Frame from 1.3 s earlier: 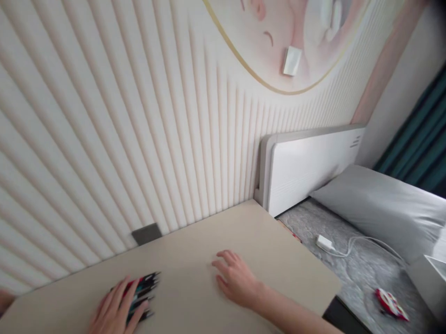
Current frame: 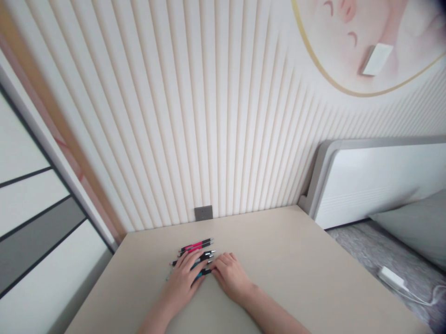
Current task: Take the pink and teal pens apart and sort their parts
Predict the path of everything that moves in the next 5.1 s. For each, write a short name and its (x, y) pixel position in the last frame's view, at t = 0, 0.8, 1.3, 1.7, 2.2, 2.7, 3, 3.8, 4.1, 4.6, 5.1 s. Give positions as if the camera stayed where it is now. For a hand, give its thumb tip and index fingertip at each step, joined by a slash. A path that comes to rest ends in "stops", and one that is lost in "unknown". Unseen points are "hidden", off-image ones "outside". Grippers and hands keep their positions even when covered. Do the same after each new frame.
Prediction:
black pen grip: (206, 272) (211, 275) (216, 268) (215, 272) (214, 274) (217, 269) (224, 267) (222, 273) stops
left hand: (202, 275)/(209, 263) (209, 279)/(211, 275) (204, 272)/(207, 268) (206, 276)/(209, 273) (205, 278)/(207, 274) (204, 279)/(208, 267) (201, 279)/(205, 273) (197, 283)/(198, 281) stops
right hand: (214, 271)/(211, 273) (217, 271)/(218, 283) (218, 270)/(214, 270) (219, 269)/(217, 281) (219, 270)/(217, 276) (220, 268)/(216, 274) (225, 271)/(220, 270) (229, 274)/(227, 273) (229, 275)/(225, 277) (230, 274)/(227, 277) (230, 275)/(226, 272)

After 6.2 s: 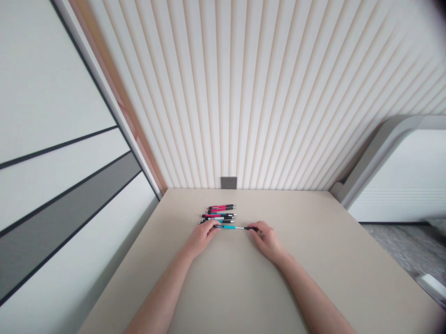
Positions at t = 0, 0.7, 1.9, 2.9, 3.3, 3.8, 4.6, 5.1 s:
teal pen barrel: (225, 227) (224, 226) (236, 231) (237, 228) (241, 215) (241, 220) (213, 227) (208, 229)
left hand: (219, 229)/(221, 227) (217, 227)/(219, 225) (219, 230)/(225, 207) (222, 211)/(223, 201) (236, 214)/(236, 203) (240, 221)/(237, 218) (208, 230)/(208, 229) (205, 232)/(206, 229)
right hand: (252, 231)/(248, 228) (259, 232)/(255, 230) (245, 236)/(241, 236) (247, 231)/(242, 231) (250, 224)/(245, 227) (248, 227)/(242, 228) (249, 234)/(244, 235) (250, 235)/(247, 236)

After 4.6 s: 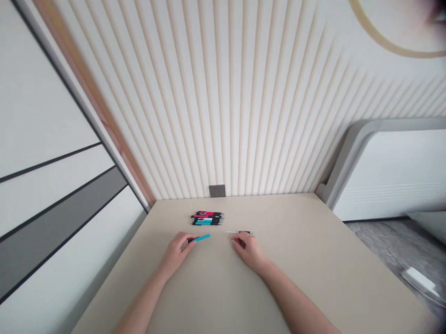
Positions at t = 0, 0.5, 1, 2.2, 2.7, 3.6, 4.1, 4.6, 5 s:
teal pen barrel: (200, 238) (184, 251) (177, 265) (180, 265) (183, 261) stops
black pen grip: (244, 232) (244, 232) (244, 232) (244, 232) (242, 232) (224, 246) (222, 246) (211, 240) (213, 241)
white ink refill: (234, 232) (234, 232) (234, 232) (234, 232) (232, 232) (221, 236) (226, 236) (224, 253) (226, 257)
left hand: (194, 242)/(195, 241) (191, 245)/(193, 242) (192, 249)/(194, 247) (196, 252)/(201, 247) (194, 249)/(199, 246) (222, 253)/(222, 248) (219, 255)/(225, 247) (210, 247)/(213, 238) (212, 249)/(216, 240)
right hand: (235, 243)/(231, 244) (236, 244)/(234, 245) (236, 245)/(234, 244) (211, 248)/(205, 240) (238, 237)/(234, 233) (220, 241)/(220, 242) (231, 232)/(230, 232) (232, 247)/(226, 249) (233, 248)/(224, 250)

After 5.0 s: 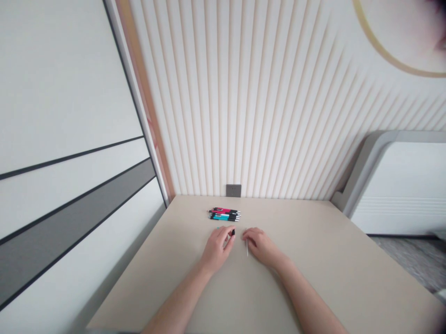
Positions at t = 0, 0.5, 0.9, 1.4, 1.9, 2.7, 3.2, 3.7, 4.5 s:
black pen grip: (233, 233) (243, 244) (236, 235) (240, 236) (256, 237) (248, 251) (248, 247) (260, 236) (268, 230)
small pen spring: hidden hidden hidden hidden (239, 236) (239, 237) (241, 235) (247, 237) (256, 239)
left hand: (234, 238)/(237, 229) (242, 248)/(246, 243) (235, 238)/(235, 236) (237, 241)/(239, 240) (237, 240)/(239, 241) (235, 238)/(237, 241) (236, 240)/(239, 239) (214, 233)/(212, 238) (213, 237)/(213, 233)
right hand: (251, 242)/(243, 243) (246, 236)/(239, 234) (242, 235)/(238, 236) (245, 231)/(243, 232) (253, 224)/(249, 226) (239, 239)/(242, 247) (242, 233)/(241, 239) (255, 237)/(259, 243) (262, 223)/(260, 232)

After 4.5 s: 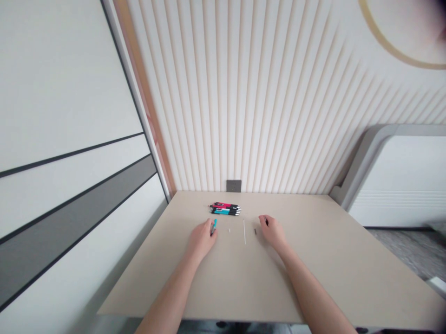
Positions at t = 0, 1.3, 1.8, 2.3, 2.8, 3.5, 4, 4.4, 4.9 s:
black pen grip: (267, 223) (234, 231) (236, 233) (237, 233) (229, 223) (214, 216) (221, 225) (240, 235) (254, 223)
left hand: (214, 230)/(214, 226) (236, 234)/(236, 236) (236, 235)/(237, 238) (236, 235)/(239, 236) (228, 227)/(231, 222) (216, 220)/(215, 214) (223, 224)/(220, 223) (236, 235)/(234, 233) (224, 219)/(228, 214)
right hand: (261, 217)/(259, 225) (240, 230)/(236, 234) (241, 228)/(238, 233) (245, 224)/(241, 222) (268, 229)/(265, 229) (268, 230)/(266, 229) (263, 226)/(260, 220) (239, 240)/(236, 236) (257, 228)/(255, 227)

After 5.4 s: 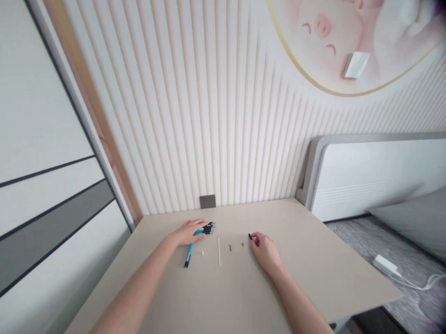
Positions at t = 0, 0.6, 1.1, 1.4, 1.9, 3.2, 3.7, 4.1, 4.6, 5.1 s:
pink pen with black grip: hidden hidden (201, 218) (196, 220) (200, 253) (211, 252) (211, 250) (211, 249) (209, 246) (209, 247)
silver pen tip: hidden hidden hidden hidden (216, 251) (230, 249) (230, 246) (231, 245) (245, 235) (245, 239)
left hand: (204, 235)/(209, 224) (203, 226)/(204, 216) (196, 221)/(198, 223) (190, 222)/(195, 221) (200, 255)/(206, 251) (198, 258)/(203, 251) (197, 255)/(199, 253) stops
right hand: (253, 242)/(251, 239) (253, 243)/(250, 239) (256, 244)/(252, 240) (257, 246)/(254, 239) (232, 247)/(228, 249) (230, 247)/(230, 259) (229, 248)/(227, 247) (230, 247)/(228, 245) (248, 237)/(244, 238) (249, 246)/(244, 240)

